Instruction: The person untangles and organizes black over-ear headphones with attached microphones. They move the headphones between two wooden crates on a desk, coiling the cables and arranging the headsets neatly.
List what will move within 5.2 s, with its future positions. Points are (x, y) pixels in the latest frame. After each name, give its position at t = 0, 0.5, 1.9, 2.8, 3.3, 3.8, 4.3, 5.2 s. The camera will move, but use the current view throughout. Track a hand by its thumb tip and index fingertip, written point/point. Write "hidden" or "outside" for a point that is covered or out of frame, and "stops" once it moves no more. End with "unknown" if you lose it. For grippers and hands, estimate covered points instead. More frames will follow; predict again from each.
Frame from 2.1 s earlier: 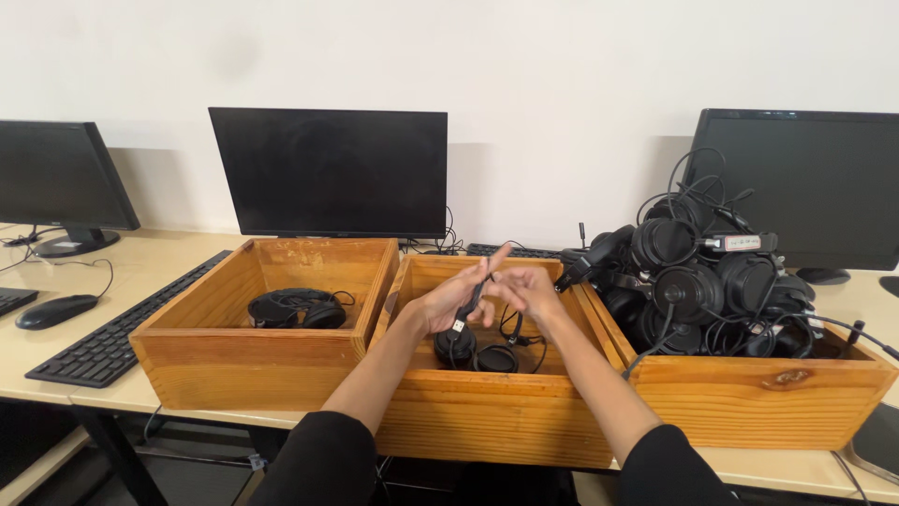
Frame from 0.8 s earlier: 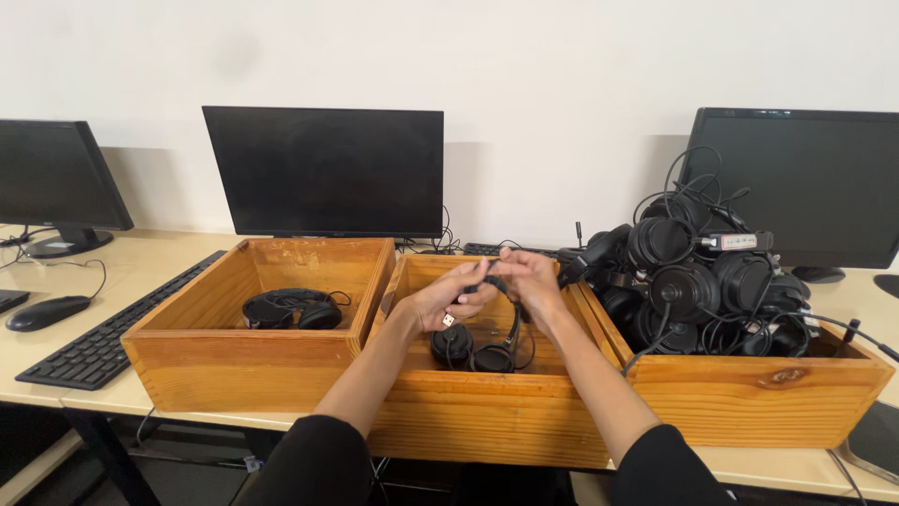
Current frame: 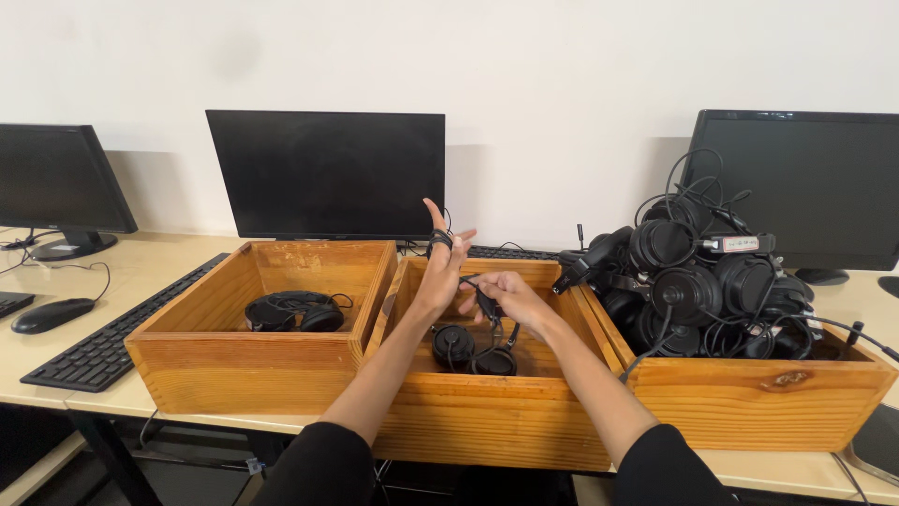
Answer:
left hand: (460, 231)/(426, 200) (495, 290)/(470, 295) (466, 273)/(446, 310) (443, 232)/(432, 215) (477, 267)/(470, 297) (473, 263)/(456, 300) (470, 275)/(465, 300) (470, 317)/(432, 306)
right hand: (480, 282)/(463, 287) (543, 265)/(532, 266) (524, 286)/(512, 280) (468, 296)/(468, 306) (471, 300)/(477, 306) (474, 290)/(470, 284) (485, 287)/(481, 306) (492, 333)/(500, 343)

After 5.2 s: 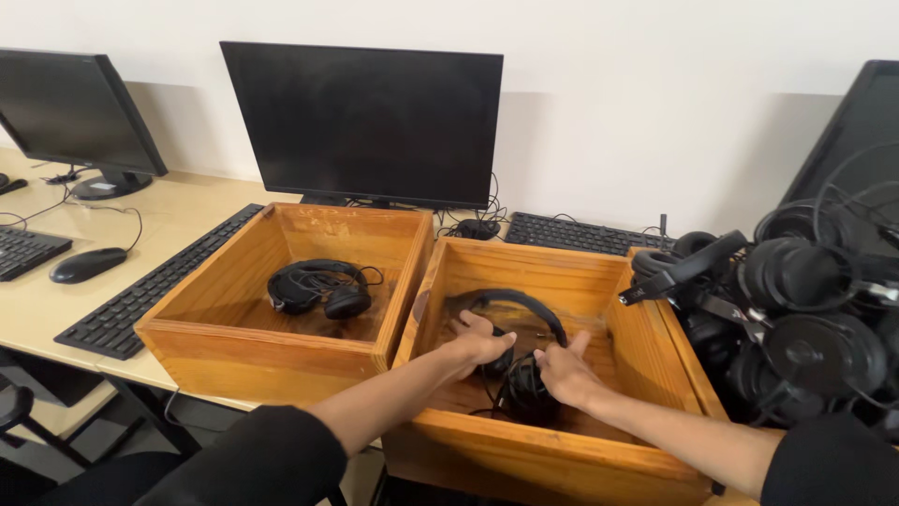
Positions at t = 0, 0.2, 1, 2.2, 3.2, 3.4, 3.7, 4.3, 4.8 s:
black USB headset with cable: (517, 357) (515, 357) (487, 260) (343, 282) (285, 296) stops
black headset with boom microphone: (812, 256) (812, 256) (812, 256) (812, 256) (812, 256) (812, 256) (812, 256) (766, 249) (772, 141)
left hand: (513, 338)/(465, 314) (507, 326)/(457, 314) (472, 238)/(451, 228) (313, 253)/(271, 255) (419, 134)/(433, 112) (568, 122)/(584, 112) (709, 191)/(708, 177) (793, 176)/(759, 190) (744, 22)/(732, 42)
right hand: (537, 352)/(546, 363) (536, 352)/(540, 369) (518, 244)/(508, 269) (350, 264)/(366, 269) (444, 193)/(453, 165) (626, 167)/(641, 134) outside (796, 216)/(786, 190) outside/(879, 26)

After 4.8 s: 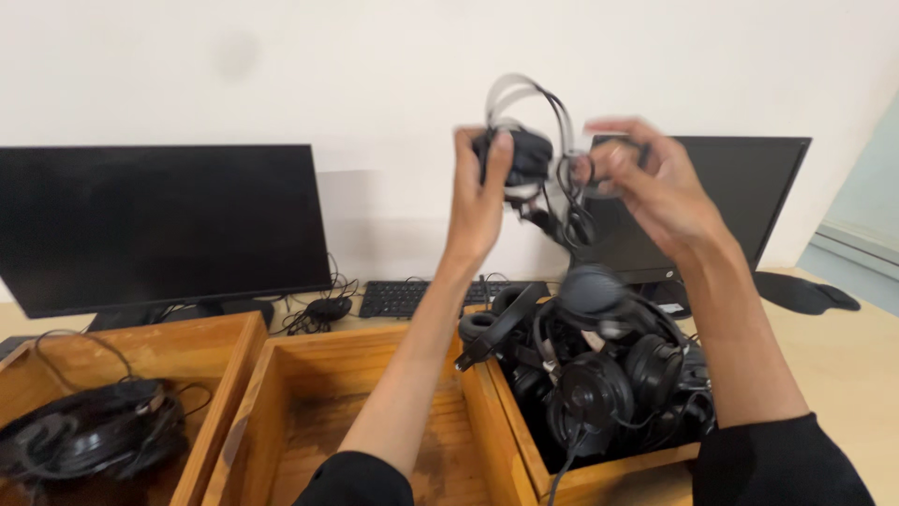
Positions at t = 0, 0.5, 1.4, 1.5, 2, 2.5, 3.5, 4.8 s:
black headset with boom microphone: (551, 211) (378, 230) (327, 388) (327, 395) (339, 473) (366, 474) (344, 484) outside
left hand: (499, 134)/(499, 143) (356, 123)/(356, 136) (345, 308)/(356, 311) (342, 305)/(353, 306) (350, 327)/(360, 322) (376, 367)/(370, 363) (362, 405)/(365, 391) (330, 391)/(333, 337)
right hand: (602, 161)/(593, 131) (437, 288)/(433, 266) (449, 303)/(440, 281) (454, 317)/(432, 291) (381, 361)/(368, 375) (425, 338)/(419, 365) (423, 430)/(424, 403) (393, 394)/(384, 401)

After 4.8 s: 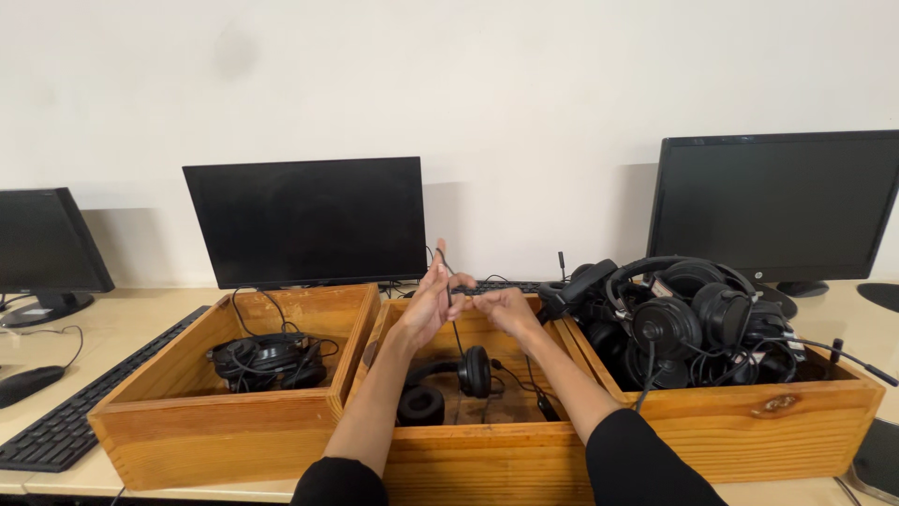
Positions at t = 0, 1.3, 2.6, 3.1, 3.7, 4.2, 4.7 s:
black headset with boom microphone: (444, 382) (441, 368) (444, 383) (444, 362) (448, 368) (445, 376) (431, 341)
left hand: (441, 262)/(440, 242) (465, 286)/(467, 310) (463, 276)/(499, 322) (454, 267)/(478, 279) (468, 278)/(440, 283) (476, 280)/(484, 332) (408, 244)/(427, 257)
right hand: (477, 300)/(470, 307) (503, 276)/(495, 283) (476, 283)/(483, 290) (468, 305)/(466, 300) (462, 309)/(465, 298) (474, 284)/(480, 292) (472, 286)/(476, 299)

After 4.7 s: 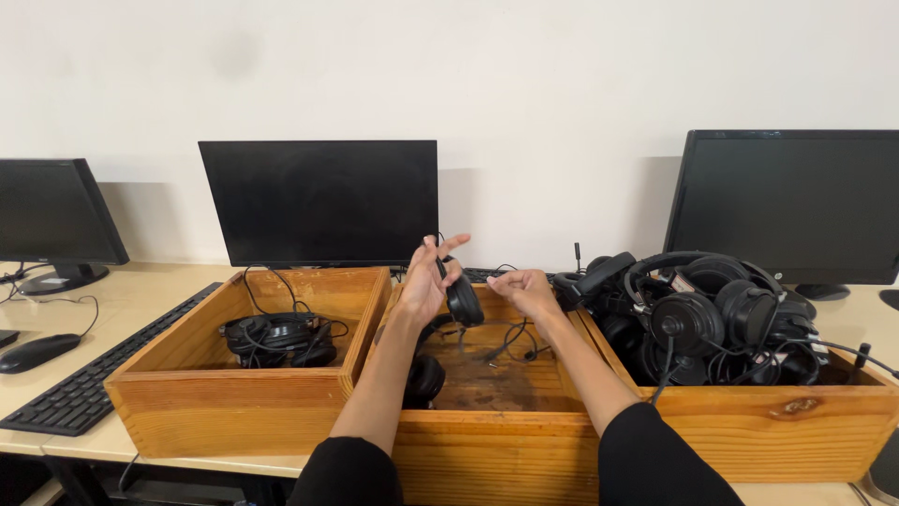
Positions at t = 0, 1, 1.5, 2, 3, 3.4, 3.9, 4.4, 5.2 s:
black headset with boom microphone: (442, 332) (453, 366) (437, 344) (440, 347) (434, 335) (438, 339) (456, 355) stops
left hand: (424, 232)/(441, 247) (497, 284)/(506, 315) (435, 243)/(465, 253) (450, 255)/(470, 269) (409, 231)/(428, 244) (420, 236)/(441, 248) (495, 284)/(484, 310) (498, 317)/(486, 315) (486, 272)/(499, 288)
right hand: (487, 278)/(489, 292) (489, 279)/(506, 291) (493, 277)/(518, 293) (504, 271)/(518, 298) (527, 278)/(529, 271) (480, 330)/(476, 291) (497, 279)/(493, 291) (514, 263)/(510, 269) (519, 329)/(521, 322)

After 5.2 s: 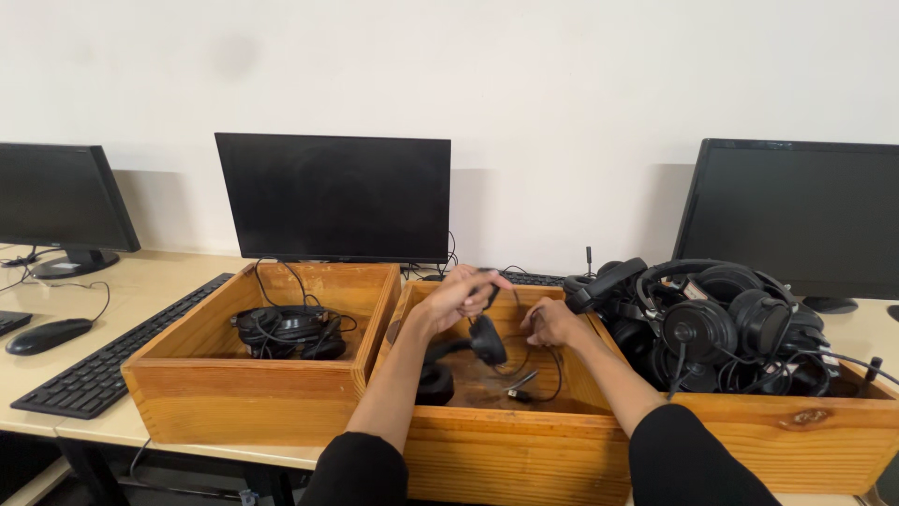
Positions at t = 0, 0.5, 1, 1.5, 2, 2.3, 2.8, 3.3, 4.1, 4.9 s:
left hand: (499, 273)/(512, 288) (470, 245)/(492, 242) (466, 240)/(474, 225) (493, 263)/(485, 255) (489, 257)/(526, 287) (449, 235)/(452, 216) (495, 266)/(505, 295) (496, 261)/(538, 287) (484, 268)/(482, 279) (452, 247)/(431, 236)
right hand: (528, 331)/(529, 323) (495, 272)/(490, 268) (496, 287)/(487, 273) (489, 301)/(493, 300) (507, 256)/(514, 265) (498, 292)/(495, 298) (485, 295)/(487, 296) (520, 278)/(523, 286) (487, 293)/(493, 299) (474, 299)/(474, 299)

